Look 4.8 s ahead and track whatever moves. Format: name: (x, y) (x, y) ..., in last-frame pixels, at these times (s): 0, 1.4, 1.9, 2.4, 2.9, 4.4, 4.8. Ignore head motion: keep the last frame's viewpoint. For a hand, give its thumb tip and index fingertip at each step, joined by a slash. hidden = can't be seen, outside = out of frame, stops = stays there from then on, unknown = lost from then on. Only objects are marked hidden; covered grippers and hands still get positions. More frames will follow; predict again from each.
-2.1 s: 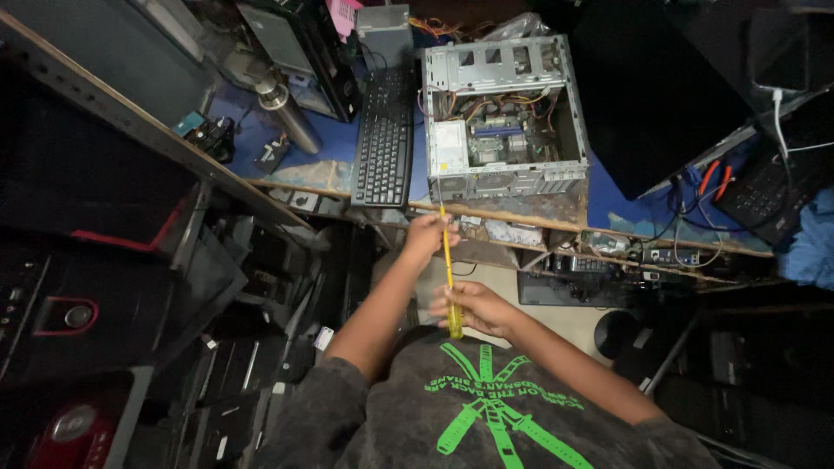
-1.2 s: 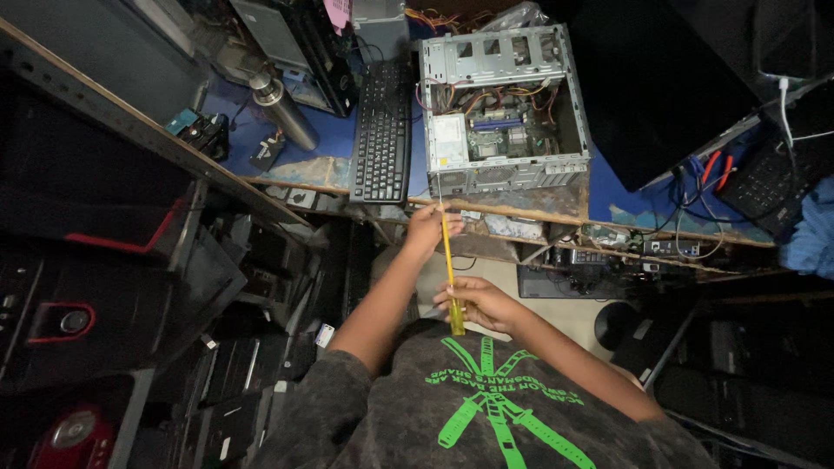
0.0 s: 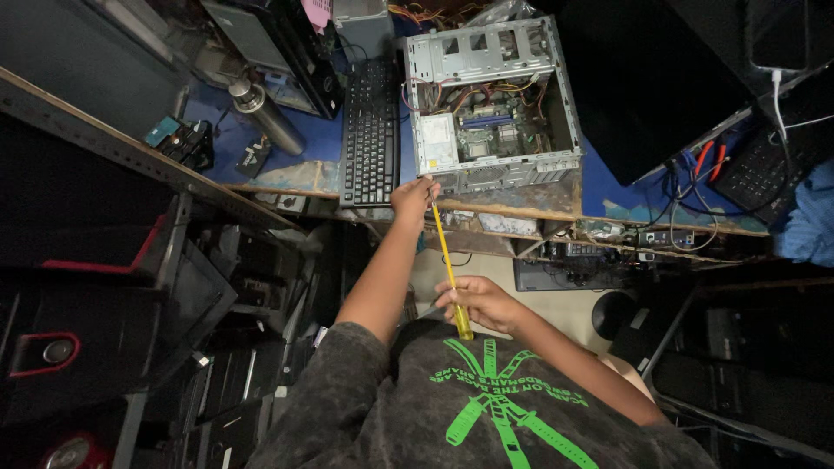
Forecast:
long yellow screwdriver: (447, 261) (479, 275) (491, 277) (493, 288) (491, 286) (459, 271) (457, 270)
left hand: (428, 178)/(430, 180) (426, 183)/(433, 186) (380, 187)/(379, 191) (361, 197)/(363, 196) (467, 257)/(469, 253) (456, 240)/(452, 233) (454, 240)/(452, 234)
right hand: (452, 293)/(439, 290) (482, 310)/(479, 303) (495, 311)/(495, 307) (497, 320)/(497, 320) (494, 326)/(495, 324) (462, 308)/(464, 308) (460, 307)/(457, 309)

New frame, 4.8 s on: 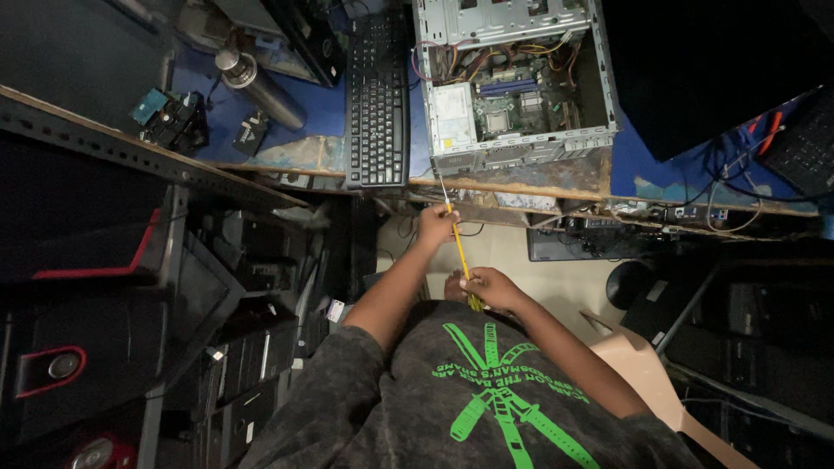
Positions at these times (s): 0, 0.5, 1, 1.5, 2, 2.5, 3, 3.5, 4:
long yellow screwdriver: (459, 245) (451, 252) (451, 251) (449, 252) (457, 254) (463, 253) (463, 255) (465, 258) (479, 260)
left hand: (457, 214)/(455, 207) (451, 213)/(454, 206) (451, 212)/(454, 211) (447, 208)/(449, 206) (452, 211)/(448, 198) (450, 208)/(453, 198) (440, 182)/(442, 181) (441, 180)/(443, 183) (434, 182)/(440, 184)
right hand: (460, 284)/(458, 285) (456, 296)/(447, 292) (449, 292)/(444, 291) (455, 300)/(447, 293) (460, 293)/(453, 291) (471, 293)/(464, 285) (471, 286)/(462, 281) (473, 288)/(464, 277) (491, 288)/(493, 272)

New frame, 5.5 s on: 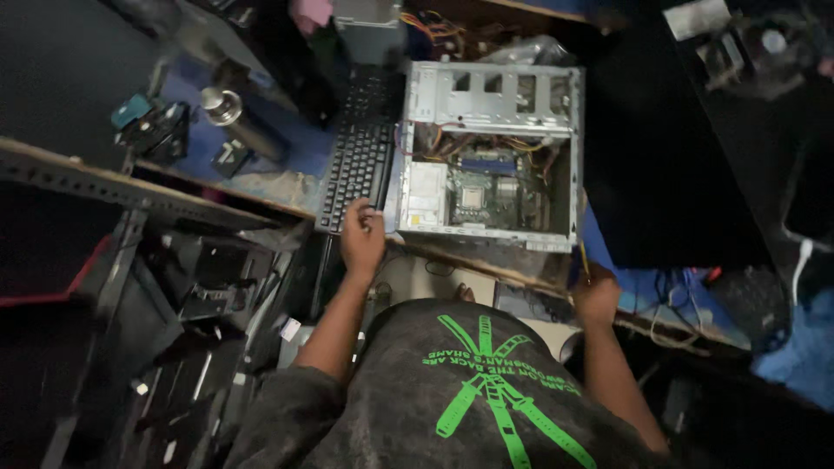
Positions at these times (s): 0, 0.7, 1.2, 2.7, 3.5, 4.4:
left hand: (378, 213)/(369, 200) (389, 207)/(385, 196) (415, 173)/(413, 158) (466, 171)/(462, 163) (468, 178)/(461, 167) (468, 177)/(462, 167)
right hand: (586, 272)/(586, 263) (589, 247)/(593, 246) (496, 181)/(502, 173) (494, 158)/(496, 143) stops

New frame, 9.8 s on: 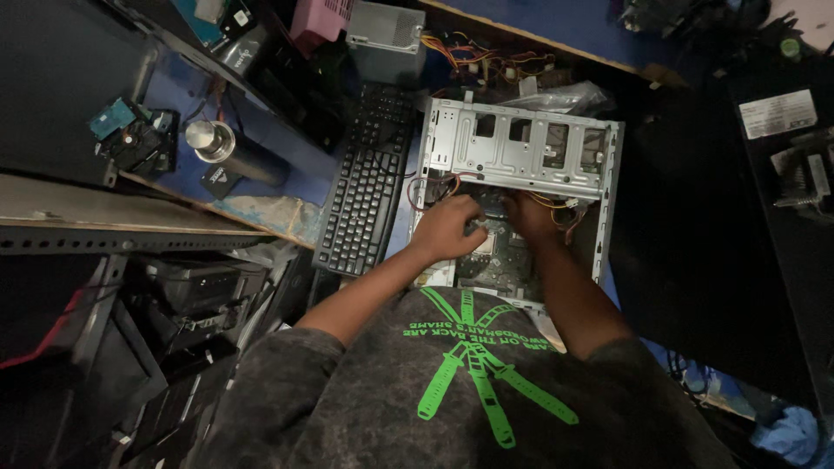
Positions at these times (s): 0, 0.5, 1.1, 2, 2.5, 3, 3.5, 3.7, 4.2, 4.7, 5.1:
left hand: (482, 230)/(478, 219) (484, 231)/(477, 222) (506, 216)/(505, 207) (492, 208)/(492, 209) (499, 206)/(498, 206) (505, 198)/(509, 189) (507, 192)/(508, 183) (506, 200)/(505, 191) (509, 189)/(507, 181) (498, 199)/(504, 189) (486, 236)/(493, 223)
right hand: (504, 201)/(509, 193) (510, 202)/(508, 188) (512, 207)/(512, 191) (511, 200)/(516, 186) (514, 207)/(517, 188) (513, 201)/(518, 181) (515, 197)/(515, 182) (512, 201)/(516, 189) (509, 200)/(507, 192) (507, 201)/(513, 183) (515, 198)/(530, 190)

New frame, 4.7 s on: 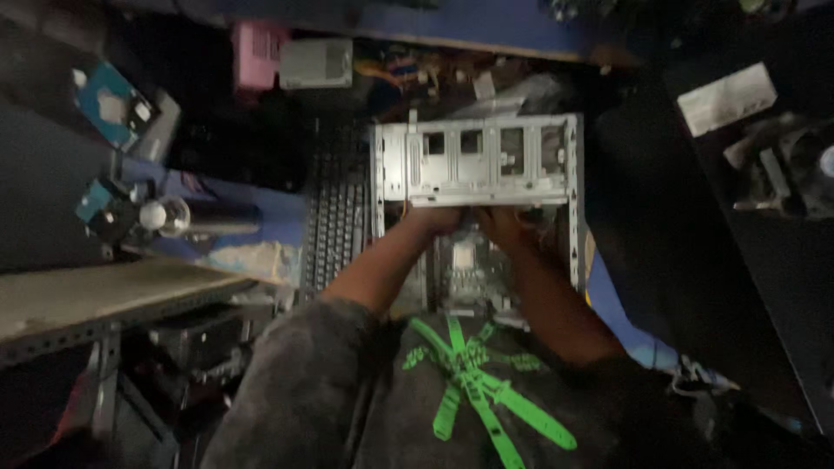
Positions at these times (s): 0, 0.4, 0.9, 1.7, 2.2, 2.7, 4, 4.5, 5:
left hand: (465, 204)/(470, 192) (454, 255)/(460, 237) (357, 240)/(357, 232) (357, 264)/(346, 249) (374, 258)/(352, 246) (372, 259)/(355, 247) (359, 255)/(358, 239) (358, 254)/(357, 244) (370, 274)/(358, 247)
right hand: (475, 203)/(479, 183) (483, 199)/(499, 185) (451, 229)/(467, 203) (394, 245)/(398, 224) (397, 243)/(403, 230) (404, 230)/(406, 228) (371, 219)/(379, 222) (374, 220)/(382, 221) (421, 257)/(425, 246)

